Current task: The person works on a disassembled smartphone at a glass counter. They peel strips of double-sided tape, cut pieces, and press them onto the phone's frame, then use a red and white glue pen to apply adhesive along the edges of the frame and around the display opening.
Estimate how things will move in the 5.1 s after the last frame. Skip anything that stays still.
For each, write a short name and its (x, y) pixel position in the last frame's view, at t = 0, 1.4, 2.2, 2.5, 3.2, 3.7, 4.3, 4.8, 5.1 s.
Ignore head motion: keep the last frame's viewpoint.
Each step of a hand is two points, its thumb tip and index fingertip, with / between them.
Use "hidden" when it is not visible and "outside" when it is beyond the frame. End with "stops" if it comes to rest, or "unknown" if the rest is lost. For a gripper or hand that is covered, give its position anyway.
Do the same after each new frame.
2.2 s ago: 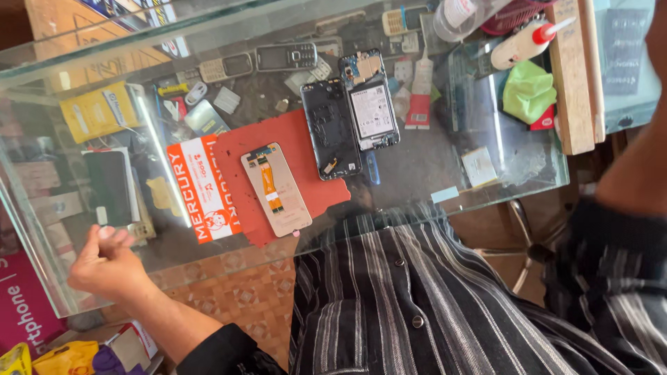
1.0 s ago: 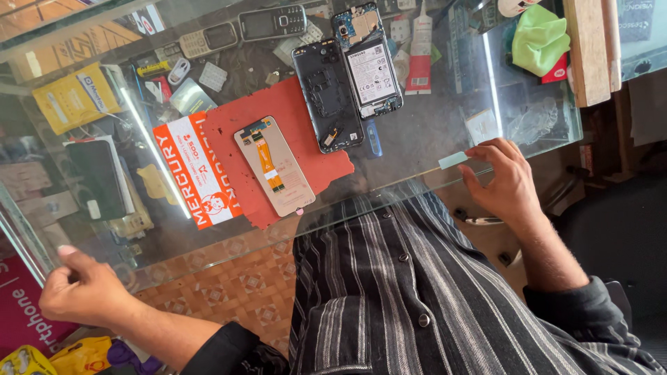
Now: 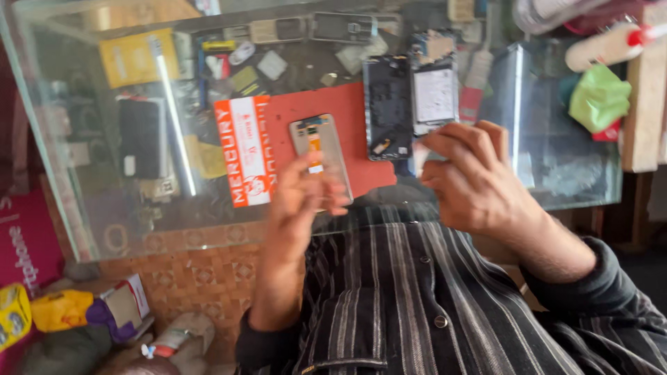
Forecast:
phone display panel with orange flex cable: (321, 158) (321, 158) (324, 161) (323, 159) (414, 221) stops
white tape strip: (420, 156) (361, 169) (403, 151) (390, 134) (414, 160) (418, 164) (421, 163) (419, 167) (418, 168)
left hand: (312, 185)/(315, 156) (354, 183)/(336, 161) (340, 136)/(290, 120) (339, 131)/(297, 115) (404, 173)/(413, 159) (399, 169)/(406, 167) stops
right hand: (447, 183)/(432, 174) (382, 157)/(383, 156) (403, 142)/(411, 139) (407, 130)/(413, 126) (438, 156)/(447, 151) (446, 164)/(445, 162) (447, 163)/(444, 163) (446, 166)/(446, 164) (446, 169)/(446, 164)

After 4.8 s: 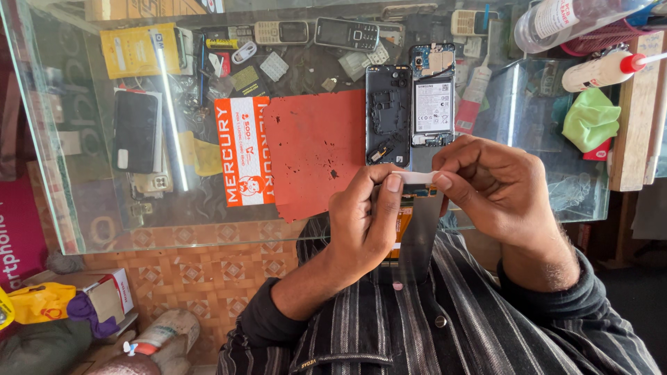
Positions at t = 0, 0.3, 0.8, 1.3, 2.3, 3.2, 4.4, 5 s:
right hand: (441, 178)/(442, 175) (441, 180)/(442, 176) (450, 181)/(437, 177) (440, 193)/(434, 177) (445, 177)/(437, 174) (441, 183)/(437, 179) stops

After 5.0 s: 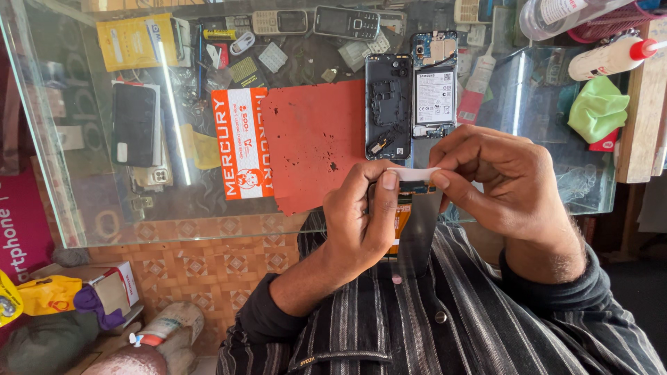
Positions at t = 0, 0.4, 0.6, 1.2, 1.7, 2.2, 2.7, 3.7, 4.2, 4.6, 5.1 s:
phone display panel with orange flex cable: (406, 228) (406, 229) (406, 228) (409, 229) (407, 228) (413, 230) (498, 210) (522, 237) (530, 221) (518, 204) (446, 198)
white tape strip: (414, 174) (413, 176) (410, 178) (412, 185) (404, 189) (423, 188) (452, 196) (459, 215) (479, 205) (482, 195) (441, 172)
left hand: (392, 176)/(398, 176) (385, 178)/(397, 179) (378, 178)/(396, 175) (399, 189)/(398, 183) (387, 189)/(402, 169) (411, 188)/(413, 188) (426, 196)/(433, 186) (447, 220)/(455, 193) (454, 220)/(449, 196) (452, 210)/(448, 184) (416, 185)/(402, 150)
right hand: (441, 177)/(438, 173) (443, 180)/(439, 178) (441, 180)/(438, 178) (444, 199)/(434, 166) (428, 193)/(425, 183) (435, 203)/(429, 194) (440, 216)/(460, 172) (496, 221)/(480, 203) (465, 213)/(489, 196) (459, 202)/(483, 186) (464, 178)/(462, 173)

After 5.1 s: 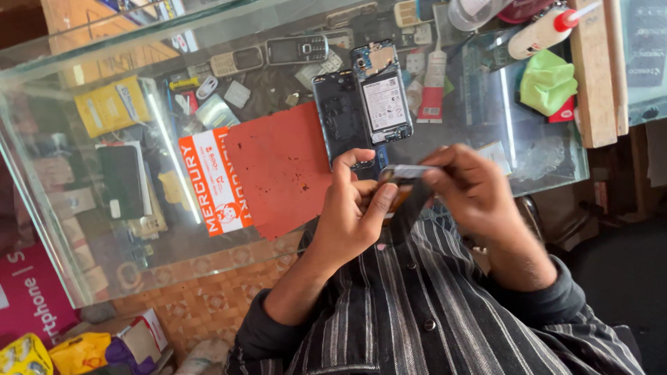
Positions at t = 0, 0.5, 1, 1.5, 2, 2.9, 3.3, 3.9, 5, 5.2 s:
phone display panel with orange flex cable: (404, 198) (367, 144) (237, 183) (224, 182) (235, 180) stops
phone frame with battery and circuit board: (382, 93) (382, 93) (382, 93) (382, 91) (414, 87) (389, 154) (385, 153) (419, 136) (353, 156) (356, 158)
black phone back housing: (342, 117) (342, 117) (342, 117) (342, 117) (347, 119) (470, 89) stops
red work mat: (287, 170) (287, 170) (287, 170) (287, 170) (287, 170) (287, 170) (292, 167) (311, 163) (322, 164) (330, 163)
left hand: (387, 188)/(368, 157) (243, 184)/(224, 178) (233, 190)/(218, 176) (230, 190)/(208, 186) (350, 158)/(330, 136) (341, 157)/(321, 143) (326, 175)/(275, 154) (361, 198)/(353, 184) (363, 160)/(349, 142) (376, 165)/(346, 141)
right hand: (433, 172)/(431, 167) (392, 185)/(398, 131) (301, 200)/(301, 175) (384, 130)/(391, 104) (414, 120)/(439, 97) (401, 193)/(409, 149) (397, 185)/(408, 131) (424, 174)/(439, 126) (374, 190)/(366, 155) (393, 197)/(391, 178)

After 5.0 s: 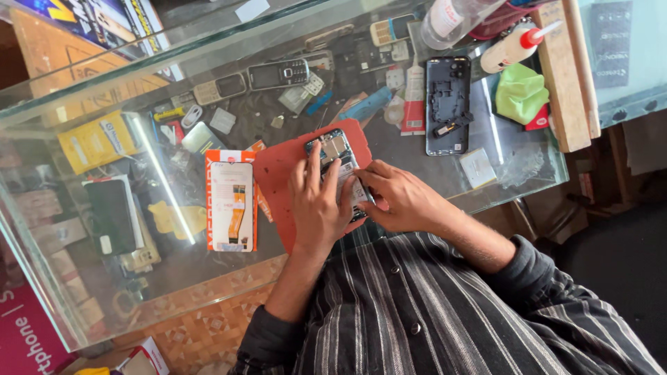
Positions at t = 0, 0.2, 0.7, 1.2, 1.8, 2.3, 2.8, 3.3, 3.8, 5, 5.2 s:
phone frame with battery and circuit board: (341, 175) (344, 176) (341, 173) (340, 172) (340, 171) (340, 171) (340, 171) (318, 172) (327, 182) (303, 201) (304, 201)
red and white glue tube: (414, 101) (414, 101) (414, 101) (414, 95) (481, 242) (437, 224) (447, 202) (517, 160) (442, 168) (351, 166) (351, 166)
left hand: (351, 177)/(336, 161) (364, 181)/(333, 160) (351, 181)/(333, 155) (318, 181)/(310, 162) (349, 205)/(347, 196) (377, 232)/(377, 222) (369, 163)/(362, 190) (386, 143)/(353, 125) (327, 161)/(303, 141) (294, 170)/(284, 162) (296, 169)/(287, 162)
right hand: (365, 207)/(354, 173) (384, 210)/(380, 192) (420, 175)/(421, 160) (402, 96)/(419, 74) (495, 228)/(488, 223) (468, 232)/(447, 206) (461, 220)/(454, 197) (518, 179)/(521, 148) (461, 181)/(448, 151) (361, 185)/(359, 153) (361, 185)/(359, 153)

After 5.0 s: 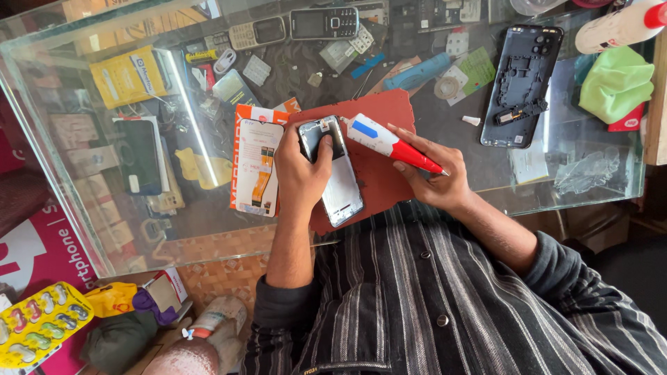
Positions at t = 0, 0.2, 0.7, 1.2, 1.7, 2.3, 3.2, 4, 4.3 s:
phone frame with battery and circuit board: (331, 172) (333, 171) (339, 169) (339, 169) (340, 169) (340, 168) (341, 169) (337, 162) (339, 158)
left hand: (327, 136)/(317, 127) (329, 136)/(320, 127) (330, 133)/(325, 128) (331, 133)/(324, 129) (331, 133)/(326, 129) (331, 133)/(326, 129) (331, 133)/(326, 130) (325, 117)/(322, 114) (319, 116)/(327, 113)

